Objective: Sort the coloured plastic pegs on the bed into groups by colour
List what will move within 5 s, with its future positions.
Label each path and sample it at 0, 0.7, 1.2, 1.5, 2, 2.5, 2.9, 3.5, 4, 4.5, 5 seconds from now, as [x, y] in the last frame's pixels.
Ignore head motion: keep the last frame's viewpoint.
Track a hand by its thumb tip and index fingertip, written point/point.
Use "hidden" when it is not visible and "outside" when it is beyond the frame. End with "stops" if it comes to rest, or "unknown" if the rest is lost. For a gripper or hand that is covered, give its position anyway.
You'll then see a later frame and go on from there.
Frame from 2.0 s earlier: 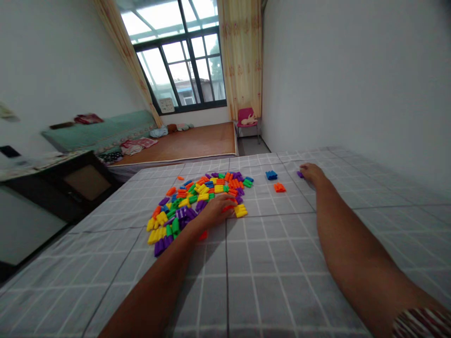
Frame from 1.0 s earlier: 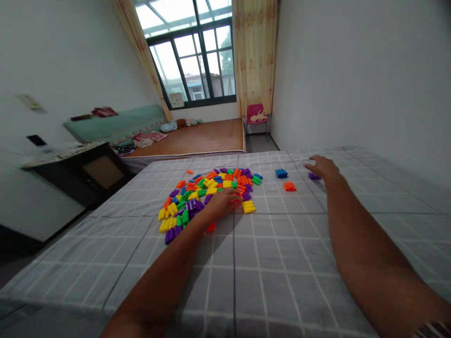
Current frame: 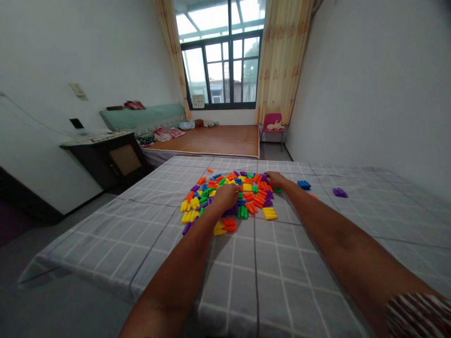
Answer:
purple peg block: hidden hidden hidden hidden hidden [239, 195] [249, 185] [265, 186] [358, 191] [351, 192] [351, 192]
left hand: [237, 193]/[241, 191] [239, 193]/[243, 192] [239, 193]/[242, 191] [237, 189]/[241, 187] [218, 177]/[223, 174] [218, 179]/[223, 176] [246, 189]/[248, 186] [252, 196]/[256, 191] [251, 198]/[257, 197] stops

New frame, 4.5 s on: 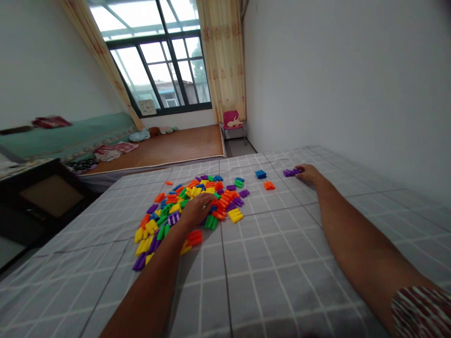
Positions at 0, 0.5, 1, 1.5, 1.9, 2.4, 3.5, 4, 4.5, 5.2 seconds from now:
purple peg block: hidden hidden hidden hidden hidden [181, 217] [195, 204] [243, 184] [310, 166] [291, 174]
left hand: [211, 203]/[217, 200] [212, 203]/[218, 201] [212, 202]/[218, 201] [179, 188]/[185, 184] [168, 207]/[176, 202] [170, 208]/[177, 203] [202, 201]/[202, 189] [213, 195]/[210, 185] [144, 206]/[146, 206] [149, 211]/[152, 208]
right hand: [297, 176]/[294, 169] [275, 185]/[270, 178] [270, 195]/[265, 187] [238, 193]/[236, 192] [192, 217]/[182, 216] [201, 217]/[186, 212] [206, 193]/[207, 197] [242, 190]/[238, 179] [303, 166]/[310, 166] [288, 181]/[295, 179]

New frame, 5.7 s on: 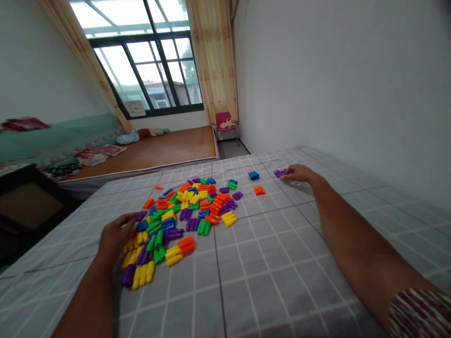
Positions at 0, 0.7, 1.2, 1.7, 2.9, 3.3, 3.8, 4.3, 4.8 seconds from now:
green peg block: hidden hidden hidden hidden [176, 216] [254, 171] [272, 198] [270, 206] [271, 210]
left hand: [135, 220]/[140, 215] [146, 218]/[149, 219] [143, 211]/[153, 211] [158, 214]/[164, 212] [158, 216]/[165, 210] [157, 217]/[164, 211] [156, 217]/[160, 211] stops
right hand: [282, 173]/[288, 174] [268, 176]/[273, 176] [167, 245]/[160, 243] [184, 208]/[184, 205] [178, 221]/[177, 216] [252, 173]/[253, 171] [274, 198]/[273, 196] [277, 214]/[268, 204] [279, 220]/[271, 208]

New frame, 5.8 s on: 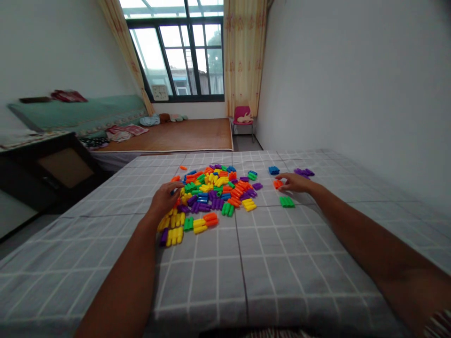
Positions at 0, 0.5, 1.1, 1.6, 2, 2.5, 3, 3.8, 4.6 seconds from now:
green peg block: [287, 202] [287, 202] [289, 202] [296, 199] [311, 201] [306, 200] stops
right hand: [279, 189]/[275, 180] [285, 179]/[284, 177] [294, 211]/[288, 201] [301, 207]/[294, 199] [316, 208]/[306, 200] [289, 196]/[285, 189] [238, 193]/[234, 187] [245, 199]/[244, 194] [238, 181]/[237, 175]

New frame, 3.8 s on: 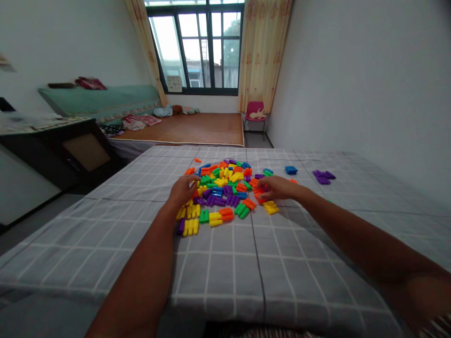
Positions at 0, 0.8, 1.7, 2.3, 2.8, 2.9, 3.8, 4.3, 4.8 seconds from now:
orange peg block: hidden [253, 170] [303, 158] [293, 178] stops
orange peg block: hidden hidden hidden hidden hidden hidden [259, 187] [304, 166] [305, 181]
right hand: [261, 196]/[259, 191] [253, 177]/[253, 171] [296, 169]/[292, 165] [293, 185]/[289, 178] [292, 184]/[289, 177] [292, 186]/[288, 176] [261, 193]/[258, 187] [298, 173]/[297, 170] [304, 186]/[300, 177]

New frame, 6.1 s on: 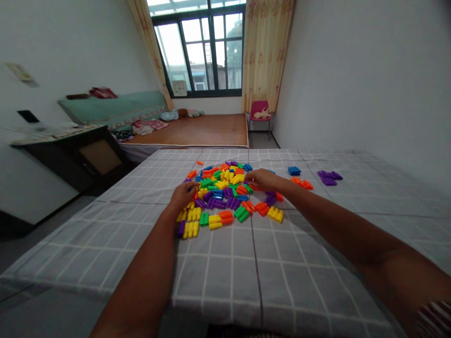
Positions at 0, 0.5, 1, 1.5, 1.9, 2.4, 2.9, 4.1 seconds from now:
orange peg block: [262, 208] [260, 203] [315, 173] [306, 180] stops
left hand: [196, 188]/[199, 185] [196, 188]/[201, 184] [196, 187]/[198, 185] [196, 187]/[197, 185] [199, 184]/[201, 184] [199, 186]/[197, 195] [200, 186]/[199, 194] [196, 178]/[196, 171]
right hand: [250, 186]/[246, 186] [264, 212]/[256, 202] [315, 180]/[306, 168] [313, 186]/[297, 174] [284, 178]/[275, 171] [224, 183]/[219, 177] [226, 173]/[226, 172] [225, 181]/[223, 177]

